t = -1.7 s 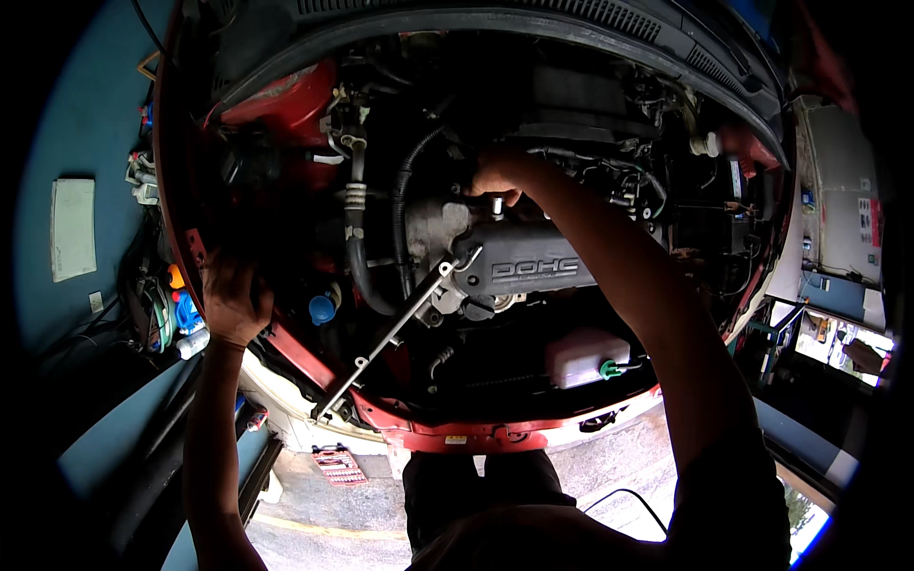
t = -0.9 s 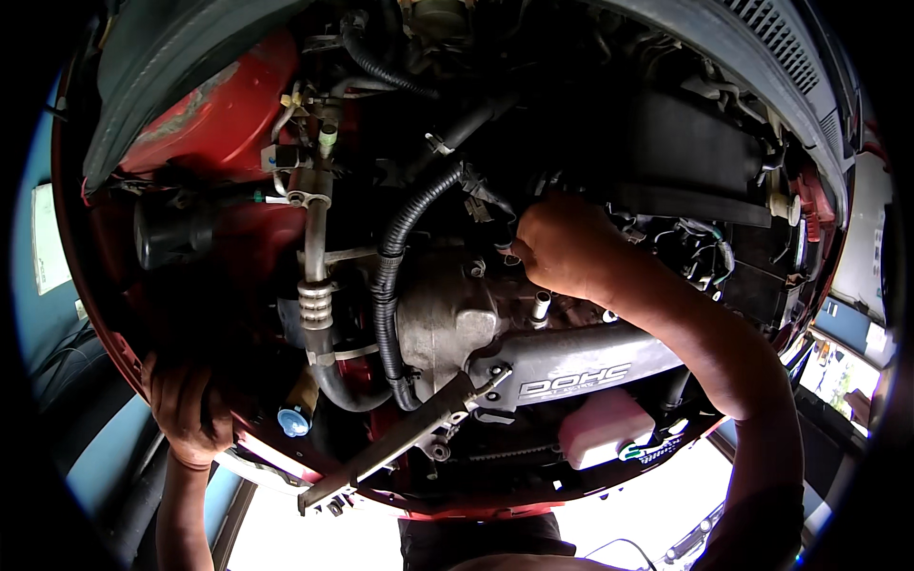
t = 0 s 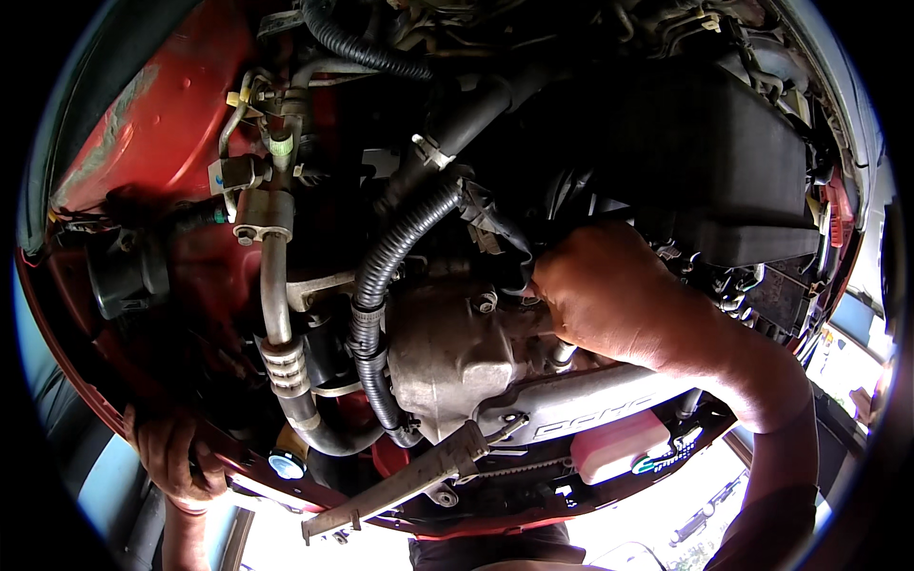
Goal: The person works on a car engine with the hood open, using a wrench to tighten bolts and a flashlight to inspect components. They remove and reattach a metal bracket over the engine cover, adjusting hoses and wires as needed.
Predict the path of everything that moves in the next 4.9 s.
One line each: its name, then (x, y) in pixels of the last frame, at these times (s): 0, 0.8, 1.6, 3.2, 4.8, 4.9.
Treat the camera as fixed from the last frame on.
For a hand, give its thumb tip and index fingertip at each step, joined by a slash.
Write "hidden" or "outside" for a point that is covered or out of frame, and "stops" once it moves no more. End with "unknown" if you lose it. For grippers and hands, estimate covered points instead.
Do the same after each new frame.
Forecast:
left hand: (197, 452)/(181, 424) (196, 444)/(181, 416) (184, 432)/(172, 406) (237, 386)/(208, 363) (178, 478)/(180, 472) (172, 474)/(174, 467)
right hand: (555, 301)/(550, 300) (539, 282)/(557, 287) (701, 363)/(694, 350) (611, 483)/(600, 469) (165, 491)/(176, 488) (159, 487)/(170, 484)

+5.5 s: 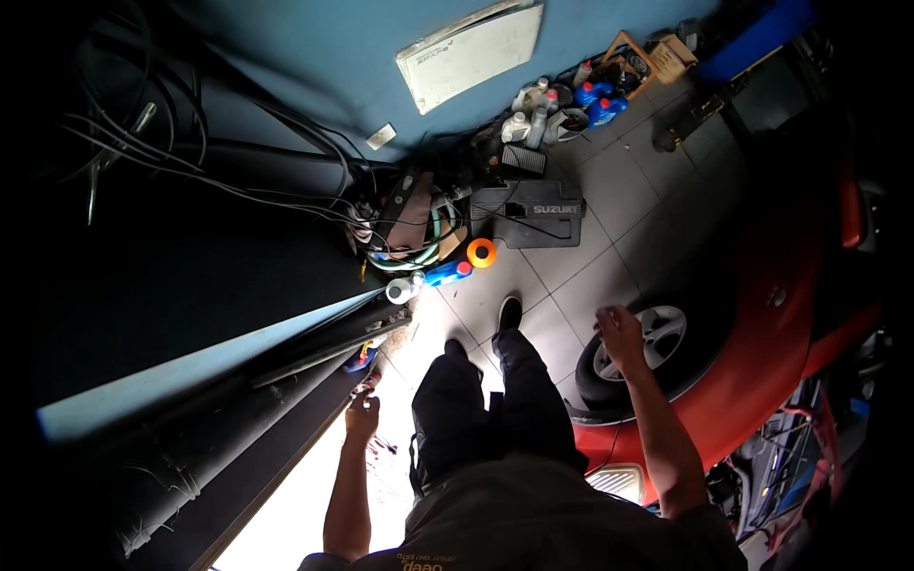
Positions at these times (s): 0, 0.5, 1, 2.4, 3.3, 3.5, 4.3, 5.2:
yellow power plug with black cord: hidden hidden (438, 152) (514, 228) (487, 115) (469, 114) (382, 142) (381, 137)
left hand: (373, 398)/(371, 391) (397, 436)/(398, 433) (455, 475)/(457, 476) (489, 265)/(485, 259) (472, 254)/(474, 241) (449, 242)/(448, 225) (418, 361)/(411, 355) (360, 358)/(350, 351)
right hand: (597, 312)/(597, 316) (479, 180)/(483, 182) (436, 151)/(440, 147) (532, 255)/(536, 261) (513, 120)/(486, 132) (482, 112)/(473, 123) (386, 141)/(387, 150) (543, 199)/(540, 211)

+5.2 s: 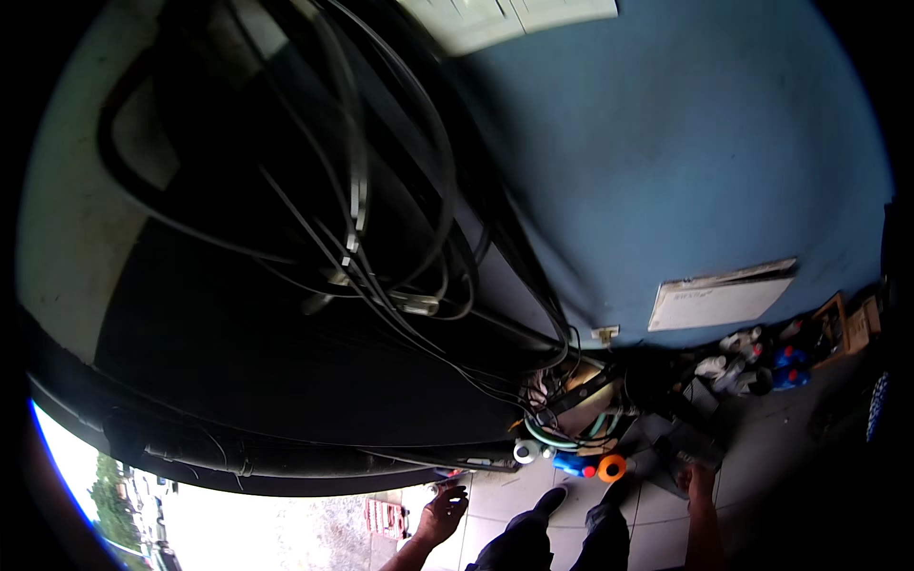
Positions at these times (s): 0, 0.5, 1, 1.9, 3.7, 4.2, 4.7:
left hand: (466, 505)/(462, 494) (545, 405)/(553, 402) (543, 448)/(541, 443) (572, 419)/(565, 405) unknown
right hand: (695, 461)/(685, 470) outside outside outside outside outside outside

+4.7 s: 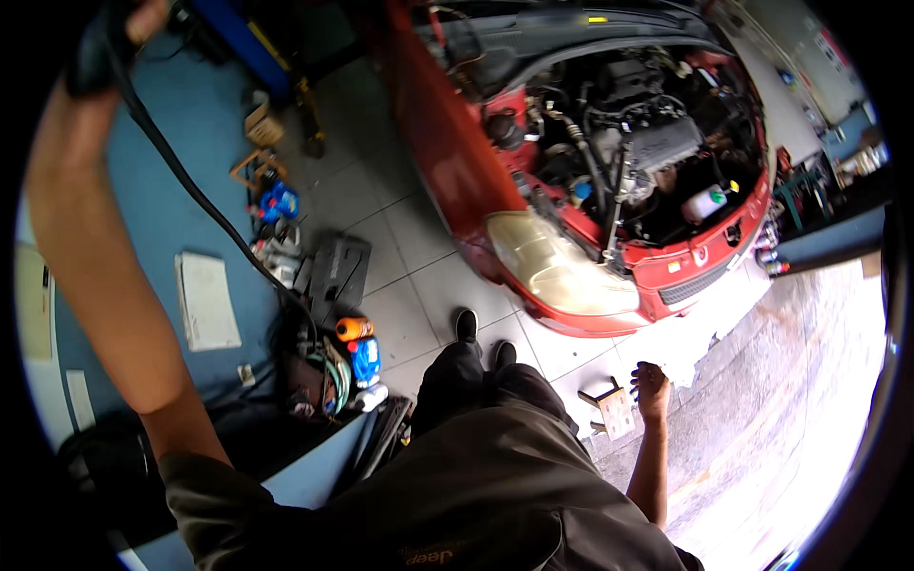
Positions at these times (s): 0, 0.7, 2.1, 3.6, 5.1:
black corded LED work light: (100, 43) (611, 83) (608, 125) (621, 120) (613, 76)
right hand: (640, 368)/(636, 365) (704, 304)/(705, 300) (710, 263)/(733, 272) (714, 263)/(737, 271) (647, 126)/(649, 125)

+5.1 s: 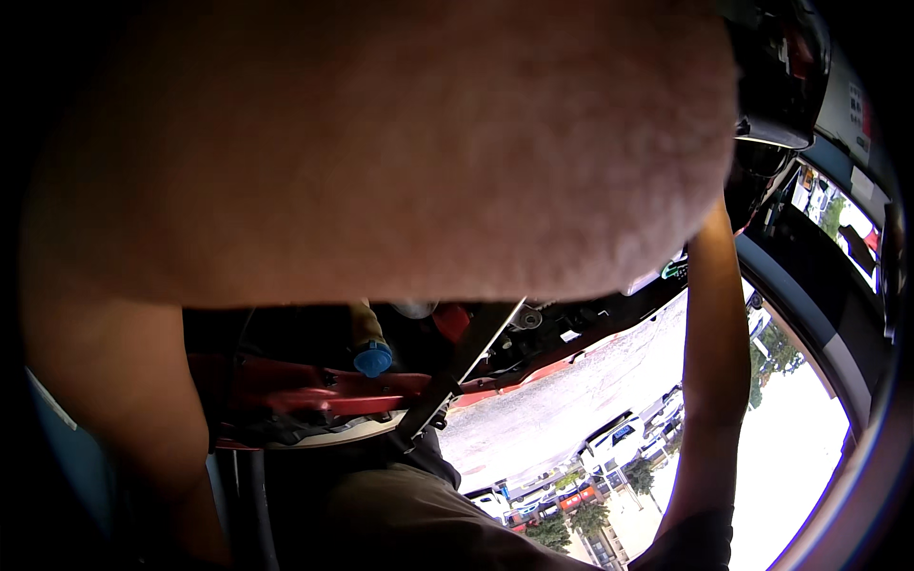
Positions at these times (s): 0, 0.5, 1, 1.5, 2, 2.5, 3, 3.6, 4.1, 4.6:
black corded LED work light: (774, 79) (713, 70) (739, 80) (755, 96) (714, 102) (692, 83) (735, 74) (790, 89) stops
left hand: (579, 148)/(631, 47) (590, 159)/(626, 53) (599, 157)/(625, 44) (607, 161)/(622, 37) (610, 169)/(601, 45) (611, 150)/(566, 13) (686, 105)/(642, 11) (754, 99)/(734, 28) (739, 77)/(720, 35) (729, 77)/(710, 41)
right hand: (646, 111)/(651, 100) (602, 76)/(610, 68) (610, 82)/(615, 74) (598, 82)/(609, 64) (685, 115)/(696, 108) (713, 130)/(716, 141) (705, 134)/(714, 147) (702, 135)/(715, 146) (705, 128)/(716, 133) (672, 86)/(674, 79)

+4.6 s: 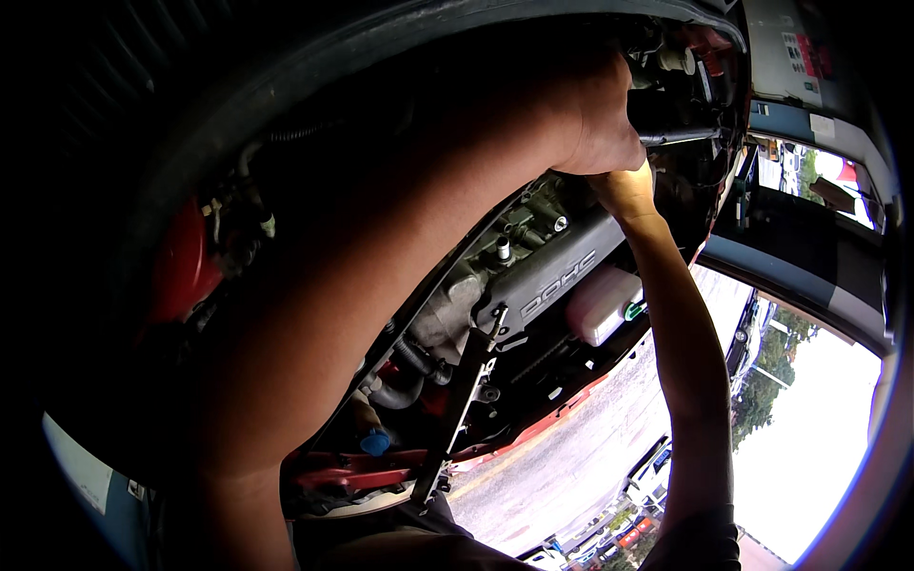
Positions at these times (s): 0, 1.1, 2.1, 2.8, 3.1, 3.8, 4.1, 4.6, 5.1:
black corded LED work light: (674, 120) (669, 130) (633, 72) (630, 116) (641, 129) (642, 121) (644, 90) (491, 168) (70, 359)
left hand: (609, 147)/(590, 114) (613, 150)/(612, 102) (627, 121)/(630, 60) (617, 144)/(626, 84) (617, 154)/(625, 90) (631, 148)/(615, 78) (650, 125)/(620, 69) (409, 427)/(293, 265) (132, 459)/(85, 434)
right hand: (584, 150)/(586, 142) (582, 173)/(595, 164) (644, 155)/(624, 149) (634, 172)/(627, 162) (643, 174)/(636, 162) (643, 180)/(633, 167) (645, 161)/(627, 154) (643, 147)/(632, 146) (646, 143)/(636, 141)

